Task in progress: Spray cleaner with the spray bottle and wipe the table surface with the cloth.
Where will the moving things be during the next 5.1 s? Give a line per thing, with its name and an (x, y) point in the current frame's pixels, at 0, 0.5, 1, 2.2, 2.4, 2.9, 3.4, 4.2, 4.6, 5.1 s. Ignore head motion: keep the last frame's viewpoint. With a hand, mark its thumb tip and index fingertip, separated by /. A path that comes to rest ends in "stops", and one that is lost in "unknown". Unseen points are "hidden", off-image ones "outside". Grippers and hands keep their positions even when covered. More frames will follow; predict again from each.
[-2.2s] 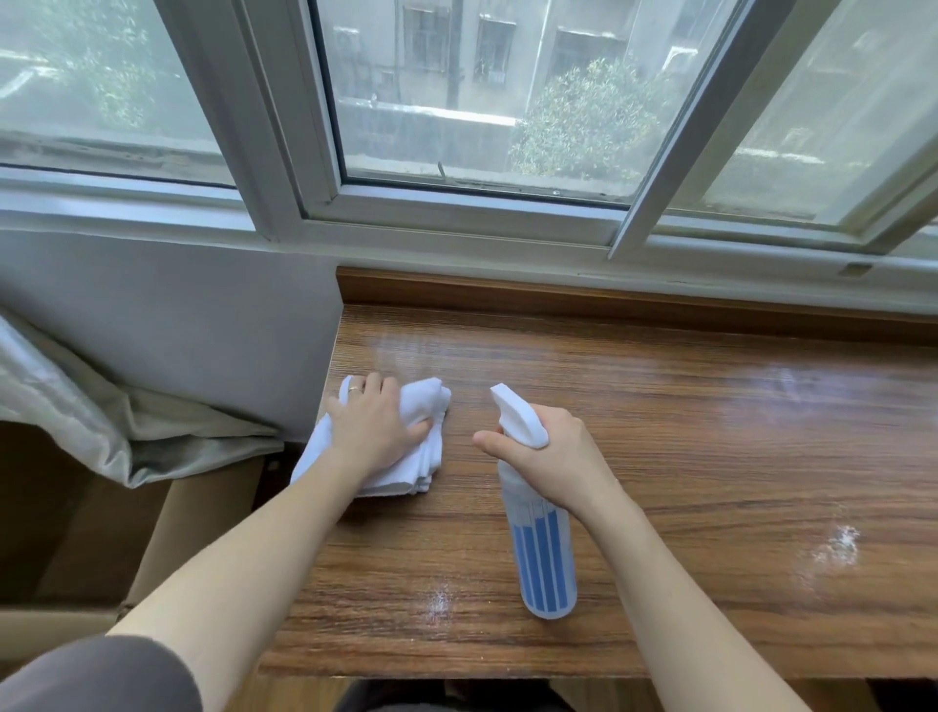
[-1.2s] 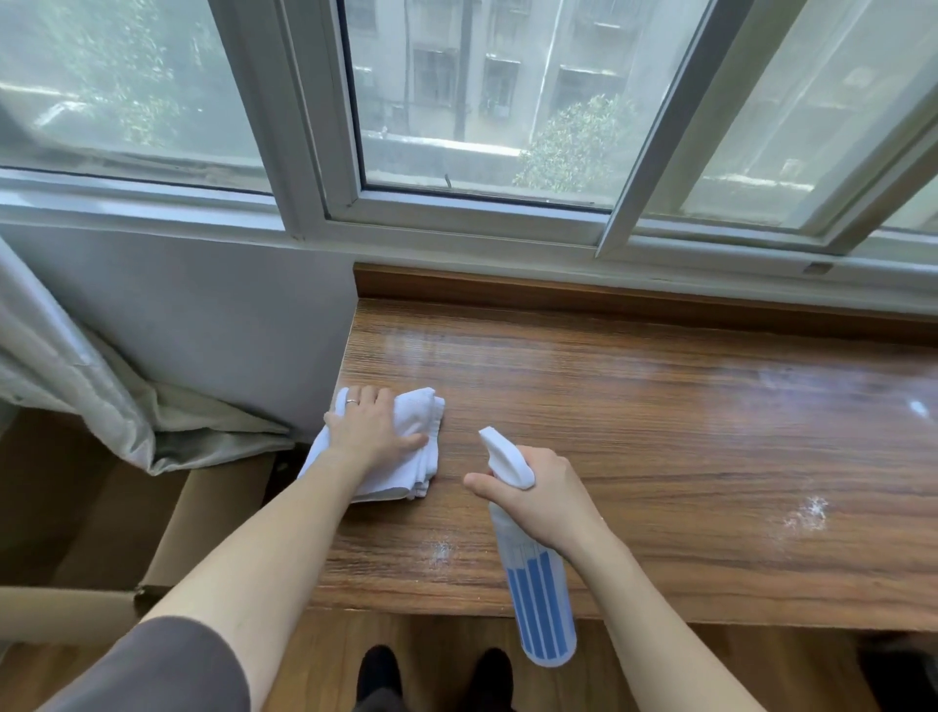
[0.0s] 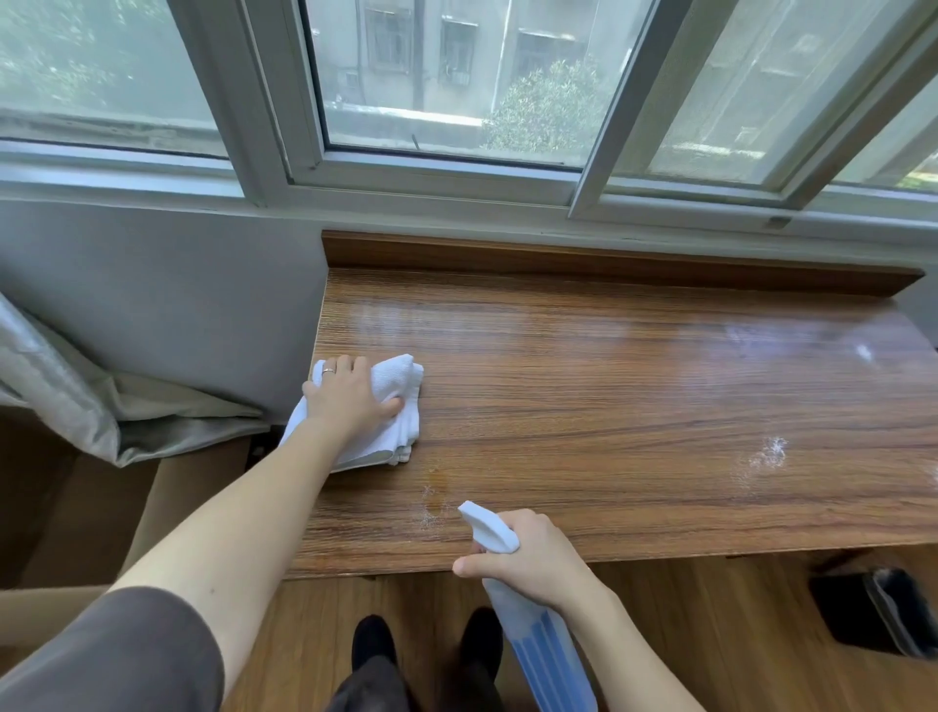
white folded cloth: (358, 415) (364, 428) (366, 479) (395, 476) (405, 468) (412, 548) (352, 495) (376, 470) (418, 558) (411, 491)
spray bottle with blue stripes: (533, 621) (523, 546) (511, 532) (518, 527) (526, 525) (520, 520) (504, 523) (514, 512) (523, 507) (547, 499)
left hand: (398, 395)/(365, 373) (408, 406)/(375, 387) (409, 463)/(376, 449) (436, 453)/(401, 442) (449, 439)/(417, 424) (461, 532)/(427, 510) (394, 469)/(358, 459) (418, 449)/(386, 437) (475, 551)/(440, 523) (465, 471)/(422, 461)
right hand: (452, 562)/(502, 560) (462, 472)/(505, 487) (456, 455)/(495, 472) (467, 448)/(502, 470) (477, 444)/(506, 467) (467, 440)/(500, 460) (449, 445)/(488, 465) (465, 432)/(497, 454) (469, 425)/(508, 446) (494, 419)/(533, 440)

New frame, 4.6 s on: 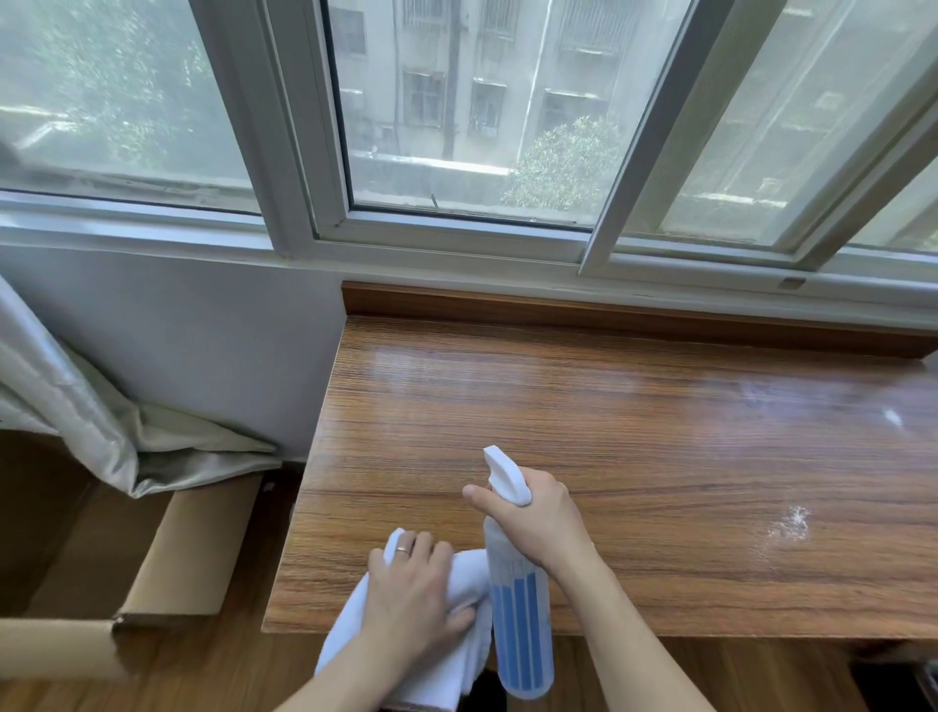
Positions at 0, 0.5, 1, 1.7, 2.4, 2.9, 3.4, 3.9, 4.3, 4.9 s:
white folded cloth: (410, 620) (408, 546) (424, 601) (435, 627) (413, 520) (410, 515) (420, 467) (437, 415) (443, 455) (449, 401)
spray bottle with blue stripes: (517, 574) (542, 568) (561, 571) (563, 582) (586, 554) (547, 501) (557, 451) (565, 427) (559, 417) (566, 412)
left hand: (470, 615)/(436, 582) (464, 528)/(422, 514) (482, 585)/(437, 563) (493, 608)/(446, 581) (469, 493)/(417, 486) (468, 499)/(422, 479) (477, 446)/(432, 440) (489, 394)/(443, 386) (495, 438)/(454, 430) (496, 379)/(455, 381)
right hand: (467, 484)/(506, 506) (492, 479)/(531, 503) (503, 484)/(549, 505) (505, 494)/(550, 517) (514, 471)/(569, 485) (492, 421)/(534, 441) (506, 381)/(545, 398) (512, 372)/(551, 384) (510, 358)/(546, 378) (517, 356)/(550, 371)

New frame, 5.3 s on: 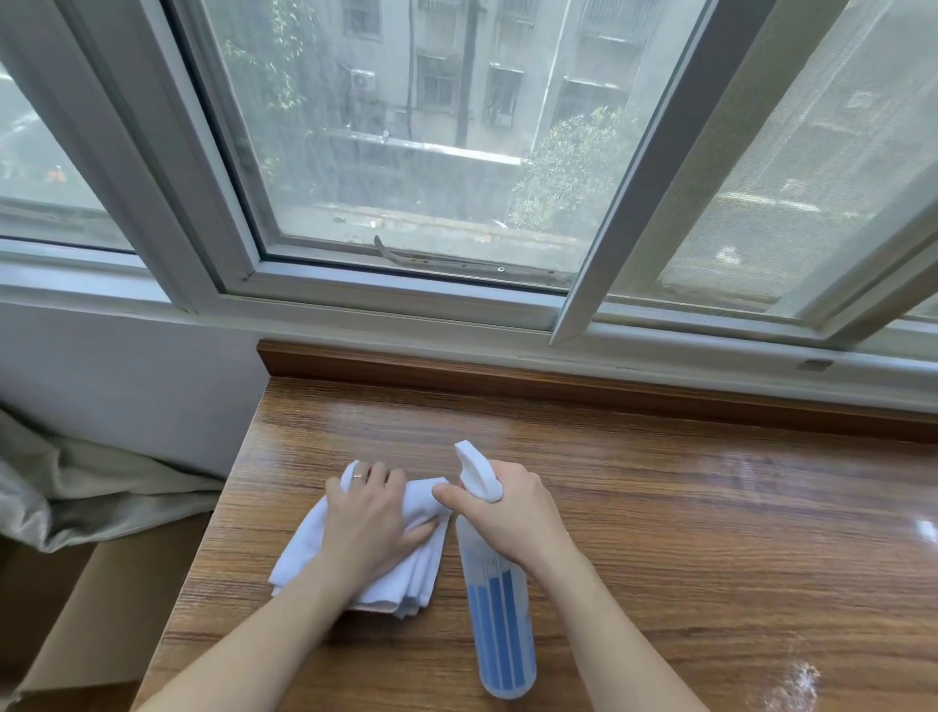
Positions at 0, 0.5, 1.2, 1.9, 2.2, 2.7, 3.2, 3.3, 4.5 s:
white folded cloth: (366, 542) (380, 449) (371, 464) (382, 485) (386, 435) (388, 511) (387, 443) (387, 434) (397, 547)
spray bottle with blue stripes: (494, 571) (497, 585) (488, 554) (493, 539) (498, 540) (503, 553) (514, 548) (520, 552) (564, 591)
left hand: (436, 518)/(387, 505) (435, 423)/(391, 405) (426, 449)/(379, 433) (438, 474)/(397, 454) (443, 426)/(394, 404) (451, 508)/(415, 480) (440, 426)/(402, 398) (438, 415)/(399, 389) (462, 531)/(417, 509)
right hand: (438, 484)/(482, 504) (437, 494)/(481, 516) (435, 467)/(476, 489) (443, 456)/(477, 479) (447, 458)/(486, 484) (455, 463)/(486, 484) (463, 461)/(499, 485) (468, 465)/(506, 487) (504, 492)/(552, 518)

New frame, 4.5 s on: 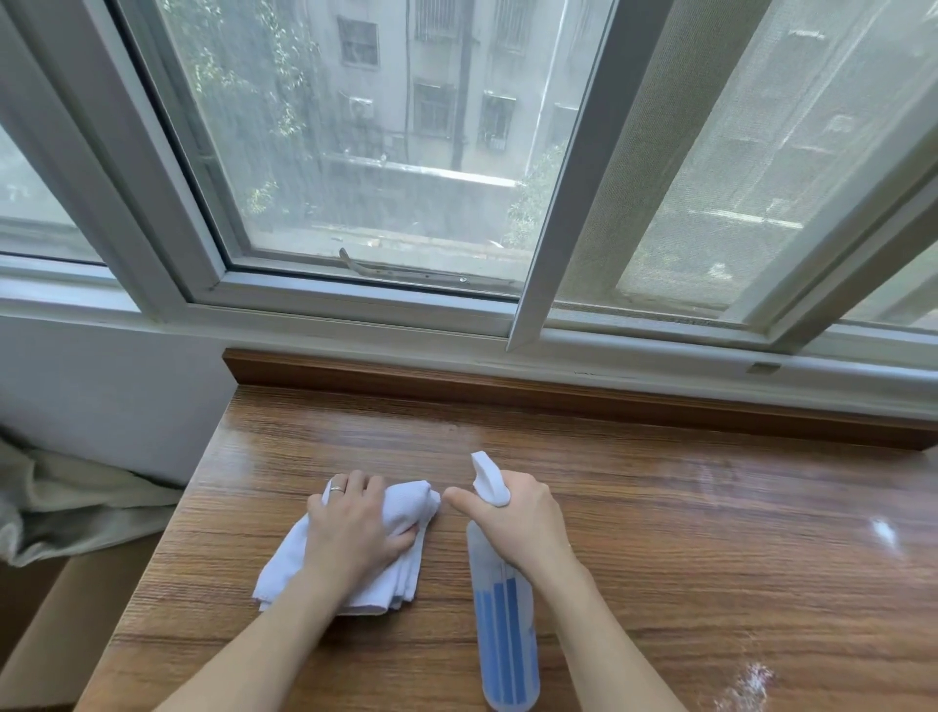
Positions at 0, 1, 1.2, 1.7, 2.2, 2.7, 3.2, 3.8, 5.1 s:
white folded cloth: (352, 548) (397, 441) (400, 449) (403, 480) (417, 449) (405, 499) (414, 446) (418, 482) (404, 538)
spray bottle with blue stripes: (501, 583) (523, 546) (525, 537) (523, 520) (528, 521) (524, 519) (529, 523) (531, 523) (526, 554)
left hand: (416, 531)/(374, 510) (443, 419)/(404, 404) (459, 437)/(413, 412) (461, 472)/(419, 452) (468, 437)/(431, 416) (461, 503)/(427, 470) (464, 431)/(427, 412) (468, 464)/(432, 457) (463, 536)/(434, 505)
right hand: (446, 487)/(494, 513) (475, 460)/(522, 484) (478, 454)/(517, 477) (482, 436)/(504, 459) (491, 435)/(515, 460) (486, 435)/(508, 459) (494, 438)/(519, 465) (494, 438)/(516, 463) (479, 466)/(501, 488)

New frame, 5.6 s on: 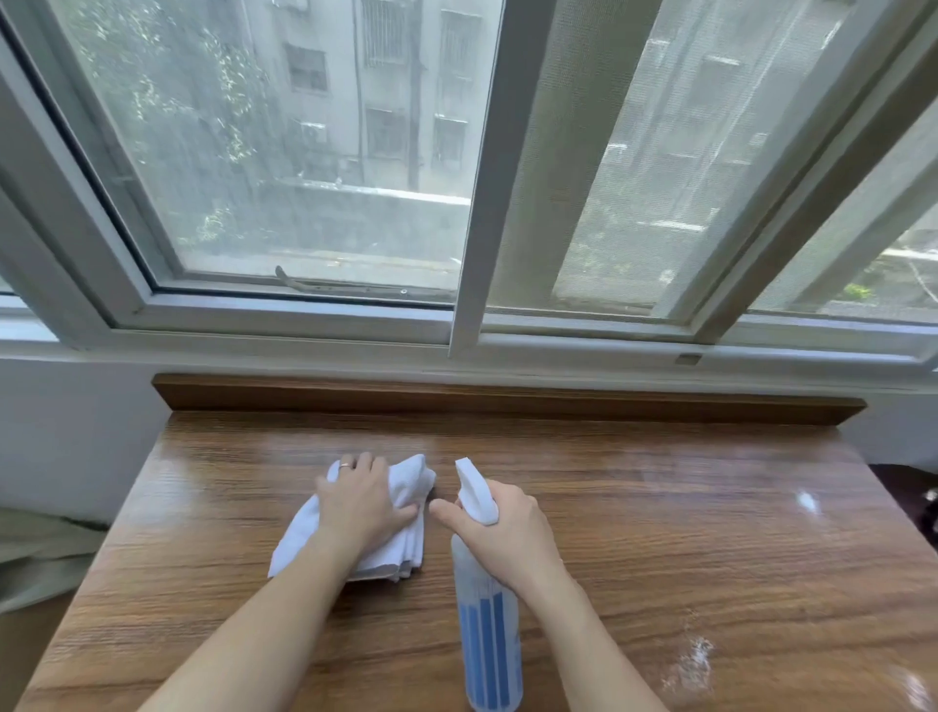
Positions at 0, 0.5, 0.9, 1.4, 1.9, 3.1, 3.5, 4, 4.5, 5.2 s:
white folded cloth: (359, 520) (333, 622) (338, 573) (328, 604) (293, 651) (342, 602) (354, 627) outside outside (369, 673)
spray bottle with blue stripes: (485, 590) (476, 603) (489, 611) (486, 632) outside outside outside outside outside outside
left hand: (420, 497)/(380, 472) (401, 620)/(357, 591) (396, 560)/(359, 535) (398, 582)/(350, 544) (364, 625)/(322, 583) (397, 560)/(353, 543) (419, 593)/(377, 568) outside outside/(384, 677) (446, 639)/(391, 602)
right hand: (434, 501)/(468, 523) (422, 510)/(454, 530) (430, 520)/(471, 541) (417, 560)/(459, 555) (388, 682)/(441, 678) (448, 698)/(492, 707) (462, 664)/(504, 660) (461, 674)/(504, 667) (474, 686)/(516, 681) (482, 664)/(525, 666)

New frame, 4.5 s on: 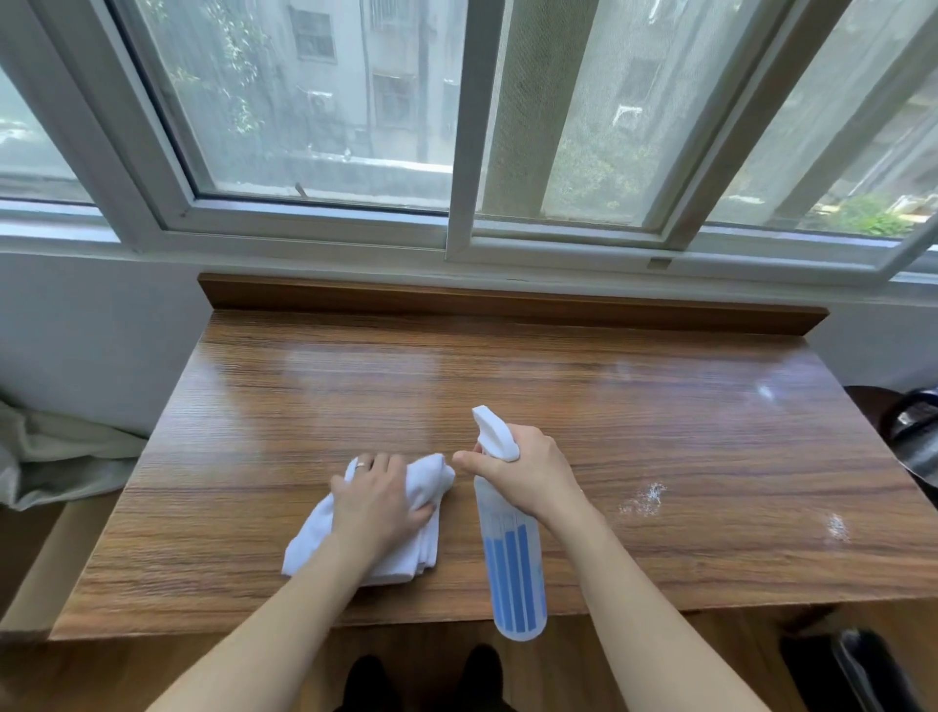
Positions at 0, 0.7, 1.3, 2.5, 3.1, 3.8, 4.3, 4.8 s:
white folded cloth: (374, 521) (381, 488) (396, 579) (420, 554) (427, 608) (434, 525) (437, 542) (437, 530)
spray bottle with blue stripes: (507, 526) (513, 514) (516, 488) (536, 521) (538, 523) (556, 510) (563, 473) (554, 460)
left hand: (429, 518)/(392, 491) (441, 466)/(397, 444) (460, 571)/(418, 547) (486, 533)/(436, 510) (498, 618)/(453, 573) (497, 504)/(446, 478) (500, 545)/(452, 515) (501, 522)/(453, 502)
right hand: (455, 449)/(489, 461) (461, 437)/(496, 453) (467, 413)/(495, 429) (482, 444)/(513, 457) (486, 445)/(514, 459) (508, 435)/(535, 452) (513, 401)/(541, 420) (510, 385)/(539, 407)

